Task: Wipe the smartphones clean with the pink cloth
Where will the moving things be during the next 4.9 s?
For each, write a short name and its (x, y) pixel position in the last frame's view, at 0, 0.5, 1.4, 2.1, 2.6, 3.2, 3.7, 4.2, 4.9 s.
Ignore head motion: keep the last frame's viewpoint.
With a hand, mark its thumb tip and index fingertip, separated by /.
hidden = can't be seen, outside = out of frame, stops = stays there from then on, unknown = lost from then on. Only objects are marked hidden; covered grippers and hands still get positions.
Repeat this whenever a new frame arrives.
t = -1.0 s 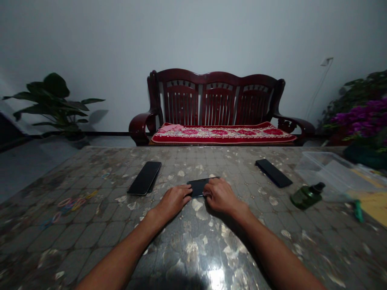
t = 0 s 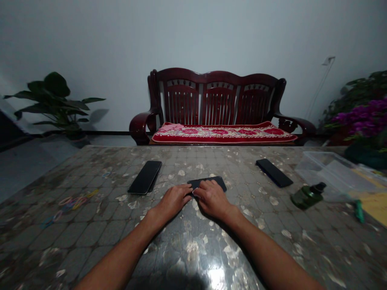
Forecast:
pink cloth: hidden hidden (205, 184) (207, 181) (209, 180) (206, 182) (209, 180) (214, 178) (215, 177)
left hand: (189, 198)/(194, 192) (189, 198)/(194, 192) (189, 198)/(194, 192) (189, 198)/(193, 192) (189, 198)/(193, 191) (189, 199)/(193, 191) (189, 199)/(193, 191) (194, 199)/(196, 186) (196, 196)/(199, 186)
right hand: (198, 196)/(196, 196) (199, 195)/(197, 194) (208, 186)/(204, 185) (208, 187)/(203, 187) (212, 184)/(208, 183) (209, 185)/(205, 184) (212, 184)/(208, 184) (217, 180)/(212, 178) (219, 179)/(213, 177)

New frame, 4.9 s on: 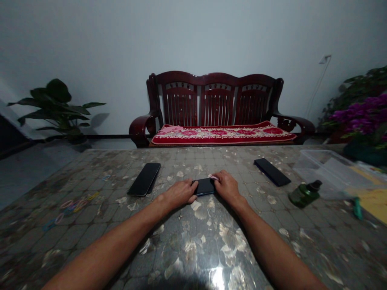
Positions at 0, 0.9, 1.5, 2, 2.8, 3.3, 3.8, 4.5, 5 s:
pink cloth: (213, 177) (221, 170) (214, 173) (220, 171) (216, 178) (215, 177) (213, 176) (209, 180) (204, 180)
left hand: (194, 196)/(197, 186) (194, 188)/(192, 187) (194, 186)/(191, 187) (193, 183)/(191, 185) (194, 186)/(193, 186) (196, 207)/(197, 184) (198, 207)/(201, 199) (199, 208)/(201, 206) (199, 207)/(203, 205)
right hand: (217, 179)/(212, 177) (222, 171)/(216, 167) (216, 176)/(210, 172) (221, 173)/(215, 168) (217, 179)/(212, 177) (216, 178)/(212, 178) (214, 179)/(211, 178) (210, 182)/(206, 181) (207, 181)/(201, 180)

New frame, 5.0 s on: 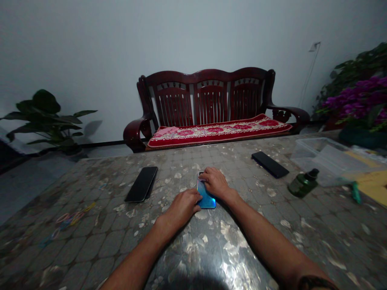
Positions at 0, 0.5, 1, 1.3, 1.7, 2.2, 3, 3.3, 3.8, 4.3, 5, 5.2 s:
pink cloth: (202, 179) (201, 183) (202, 186) (206, 179) (206, 179) (209, 178) (207, 184) (207, 180) (206, 181) (205, 184) (205, 189) (205, 186)
right hand: (205, 180)/(199, 180) (205, 182)/(199, 182) (205, 186)/(199, 187) (210, 182)/(204, 180) (210, 181)/(205, 181) (212, 179)/(207, 178) (211, 186)/(205, 186) (212, 182)/(205, 180) (210, 183)/(204, 182) (209, 185)/(203, 185) (209, 191)/(202, 192) (209, 187)/(203, 187)

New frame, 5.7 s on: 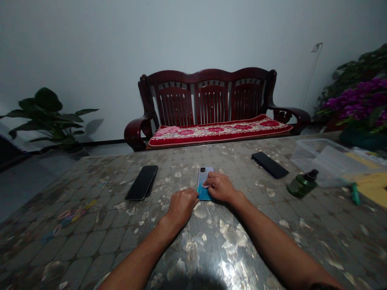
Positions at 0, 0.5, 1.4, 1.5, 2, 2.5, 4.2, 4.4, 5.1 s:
smartphone with iridescent blue back: (206, 184) (206, 184) (205, 179) (204, 178) (199, 175) (200, 176) (203, 180) (201, 180) (192, 186)
pink cloth: (206, 185) (209, 180) (216, 172) (217, 170) (205, 172) (205, 170) (217, 166) (217, 166) (204, 168)
left hand: (197, 200)/(196, 200) (210, 201)/(203, 192) (208, 195)/(206, 183) (203, 193)/(203, 182) (193, 191)/(194, 185) (193, 192)/(194, 187) (192, 193)/(195, 189) (197, 191)/(199, 186) (199, 196)/(196, 180)
right hand: (209, 187)/(203, 187) (212, 182)/(206, 181) (216, 175)/(210, 171) (216, 174)/(211, 170) (208, 175)/(200, 171) (209, 175)/(202, 171) (214, 169)/(209, 165) (215, 170)/(209, 165) (210, 173)/(198, 167)

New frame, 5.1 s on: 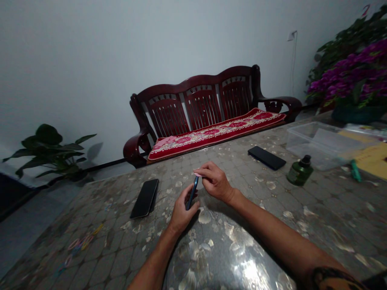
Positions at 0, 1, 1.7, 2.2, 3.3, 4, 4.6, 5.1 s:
smartphone with iridescent blue back: (192, 193) (186, 190) (181, 191) (170, 191) (196, 195) (258, 151) stops
pink cloth: (198, 174) (201, 173) (187, 192) (201, 203) (210, 211) stops
left hand: (200, 202)/(195, 187) (195, 200)/(194, 186) (173, 188)/(191, 185) (163, 183)/(184, 184) (176, 185)/(193, 196) (184, 192)/(187, 192) stops
right hand: (205, 178)/(193, 174) (207, 175)/(195, 171) (192, 197)/(183, 195) (204, 203)/(202, 204) (211, 199)/(196, 178) (260, 158)/(267, 147) (261, 159)/(268, 149) (260, 160)/(268, 150)

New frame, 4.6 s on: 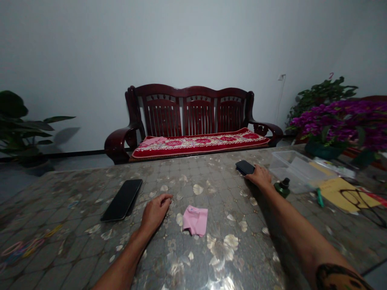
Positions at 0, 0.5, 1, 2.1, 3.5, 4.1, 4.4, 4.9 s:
pink cloth: (195, 220) (195, 220) (195, 220) (188, 218) (203, 190) (209, 183) stops
black smartphone: (122, 200) (122, 200) (122, 200) (129, 195) (152, 200) (184, 198) (188, 198) (190, 200)
left hand: (169, 199)/(172, 198) (169, 200)/(173, 198) (169, 201)/(173, 198) (133, 209)/(123, 194) (150, 217)/(142, 187) (182, 218)/(174, 187) (188, 216)/(179, 189) (196, 212)/(185, 193)
right hand: (247, 176)/(254, 167) (246, 176)/(254, 168) (244, 175)/(252, 168) (194, 222)/(188, 222) (202, 192)/(198, 188) (207, 186)/(206, 183) (209, 181)/(208, 181) (210, 183)/(210, 180)

